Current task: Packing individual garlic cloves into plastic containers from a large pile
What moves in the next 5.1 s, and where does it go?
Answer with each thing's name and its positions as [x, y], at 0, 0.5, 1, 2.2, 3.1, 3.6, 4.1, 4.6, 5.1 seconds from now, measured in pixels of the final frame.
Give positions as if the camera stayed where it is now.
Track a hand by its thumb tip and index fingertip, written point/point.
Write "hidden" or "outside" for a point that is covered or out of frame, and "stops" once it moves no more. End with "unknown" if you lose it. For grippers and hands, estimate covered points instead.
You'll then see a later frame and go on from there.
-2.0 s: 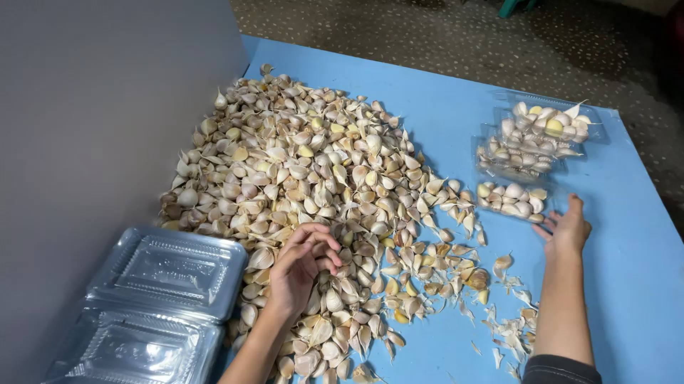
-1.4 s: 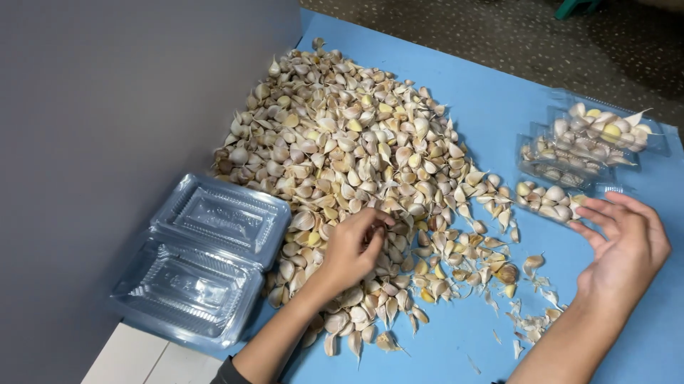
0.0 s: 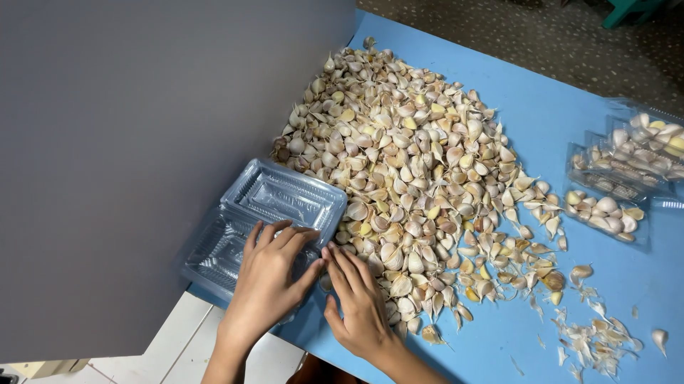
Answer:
clear plastic clamshell container: [267, 233] [268, 233] [267, 232] [456, 217] [447, 223] [458, 221] [460, 219] [459, 219] [470, 225]
white garlic clove: hidden hidden hidden hidden hidden hidden [560, 202] [617, 210] [559, 226]
left hand: [321, 262]/[318, 235] [318, 257]/[312, 236] [318, 253]/[307, 248] [420, 201]/[406, 183] [426, 204]/[433, 178] [436, 198]/[444, 175] [439, 200]/[446, 176] [439, 202]/[446, 177] [452, 206]/[456, 183]
right hand: [332, 295]/[325, 252] [331, 299]/[324, 263] [329, 295]/[322, 259] [529, 202]/[489, 201] [551, 210]/[543, 194] [525, 199]/[528, 188] [552, 205]/[565, 197] [607, 214]/[626, 199] [549, 237]/[555, 206]

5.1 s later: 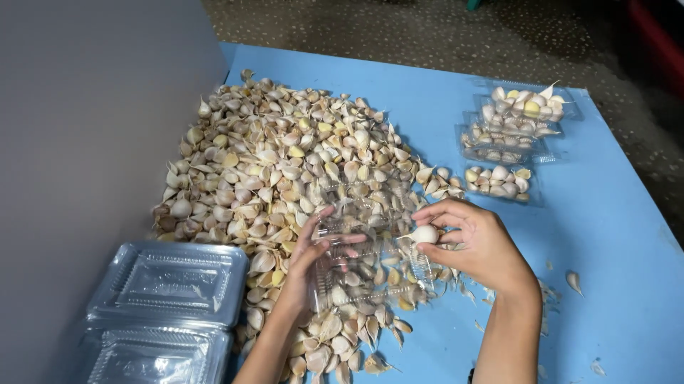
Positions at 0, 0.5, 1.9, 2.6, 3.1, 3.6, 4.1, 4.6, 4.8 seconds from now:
white garlic clove: [424, 235] [421, 249] [404, 259] [403, 252] [400, 253] stops
large cream garlic clove: [424, 175] [424, 175] [424, 175] [424, 175] [425, 174] [429, 183] [444, 220] [416, 251] [413, 250]
left hand: [327, 244]/[335, 212] [337, 238]/[354, 217] [346, 260]/[345, 214] [337, 252]/[340, 211] [333, 250]/[339, 213] [330, 252]/[341, 214] stops
right hand: [418, 249]/[417, 215] [412, 259]/[417, 244] [410, 274]/[408, 253] [448, 225]/[441, 224] [424, 183]/[425, 163] [421, 188]/[428, 174] [438, 231]/[429, 216] [411, 262]/[401, 252] [408, 264]/[400, 256]

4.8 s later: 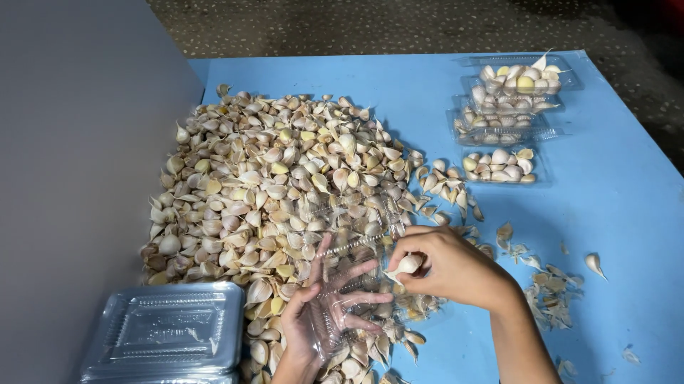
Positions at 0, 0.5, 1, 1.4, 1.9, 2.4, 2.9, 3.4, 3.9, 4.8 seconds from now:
large cream garlic clove: [410, 263] [387, 276] [377, 281] [377, 278] [378, 279] [377, 279] [373, 279] stops
pale garlic clove: hidden hidden hidden hidden hidden hidden hidden hidden [400, 170] [404, 244]
right hand: [405, 283]/[396, 275] [374, 289]/[379, 280] [385, 288]/[381, 277] [382, 285]/[379, 272] [381, 290]/[383, 276] [379, 289]/[380, 269] [389, 269]/[389, 256] [408, 181]/[398, 164] [396, 179]/[396, 167] [390, 255]/[387, 256]

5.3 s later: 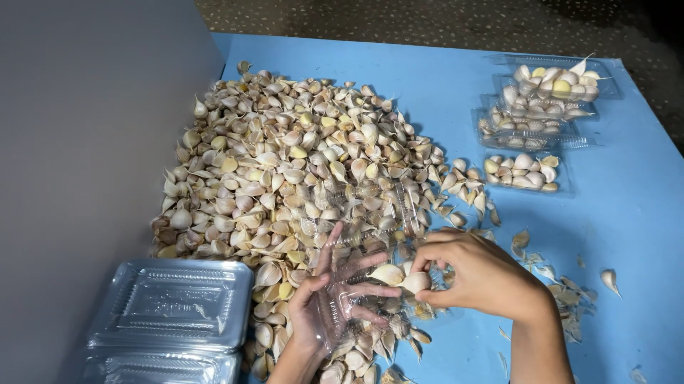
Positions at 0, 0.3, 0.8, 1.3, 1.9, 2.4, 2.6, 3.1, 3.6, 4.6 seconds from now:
pale garlic clove: hidden hidden hidden hidden hidden [423, 199] [436, 197] [435, 260] [417, 292] [419, 297]
right hand: [422, 298]/[422, 282] [424, 296]/[424, 281] [418, 299]/[424, 274] [434, 208]/[424, 196] [403, 216]/[407, 192] [419, 202]/[416, 198] [434, 209]/[430, 189] [436, 274]/[430, 259] [420, 305]/[415, 294] [435, 262]/[433, 266]

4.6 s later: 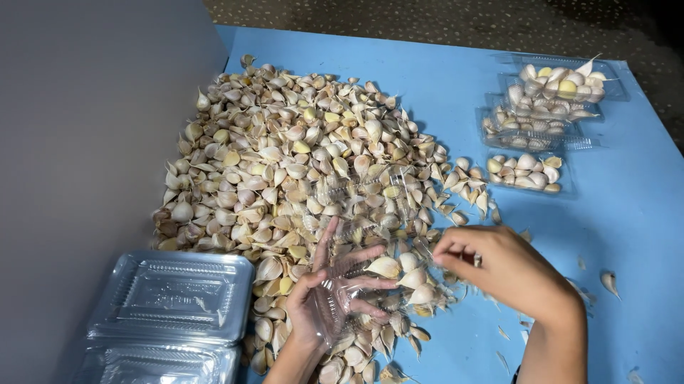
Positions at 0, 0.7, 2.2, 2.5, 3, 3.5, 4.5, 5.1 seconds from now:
pale garlic clove: hidden hidden [466, 243] [434, 262] [400, 295] [399, 298] stops
right hand: [438, 261]/[436, 265] [452, 265]/[446, 262] [463, 249]/[455, 240] [434, 278]/[424, 263] [407, 309]/[394, 300] [402, 306]/[395, 295] [432, 263]/[414, 254] [447, 249]/[420, 236]

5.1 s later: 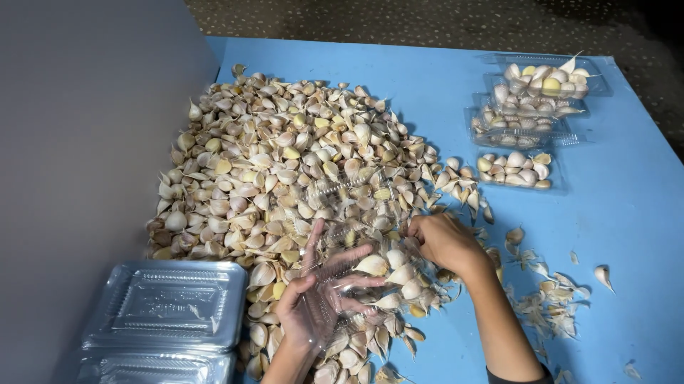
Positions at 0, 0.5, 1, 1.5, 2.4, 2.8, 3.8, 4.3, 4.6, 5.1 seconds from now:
pinkish garlic clove: [413, 239] [415, 236] [440, 222] [398, 276] [384, 288] stops
small white garlic clove: hidden hidden hidden hidden hidden hidden [431, 256] [439, 245] [450, 220] [381, 269]
right hand: [437, 248]/[410, 236] [414, 252]/[407, 237] [431, 230]/[421, 219] [392, 292]/[382, 276] [390, 281]/[378, 281] [413, 257]/[397, 249] [443, 263]/[427, 258] [443, 256]/[425, 244] [448, 238]/[440, 221] [381, 279]/[370, 270]

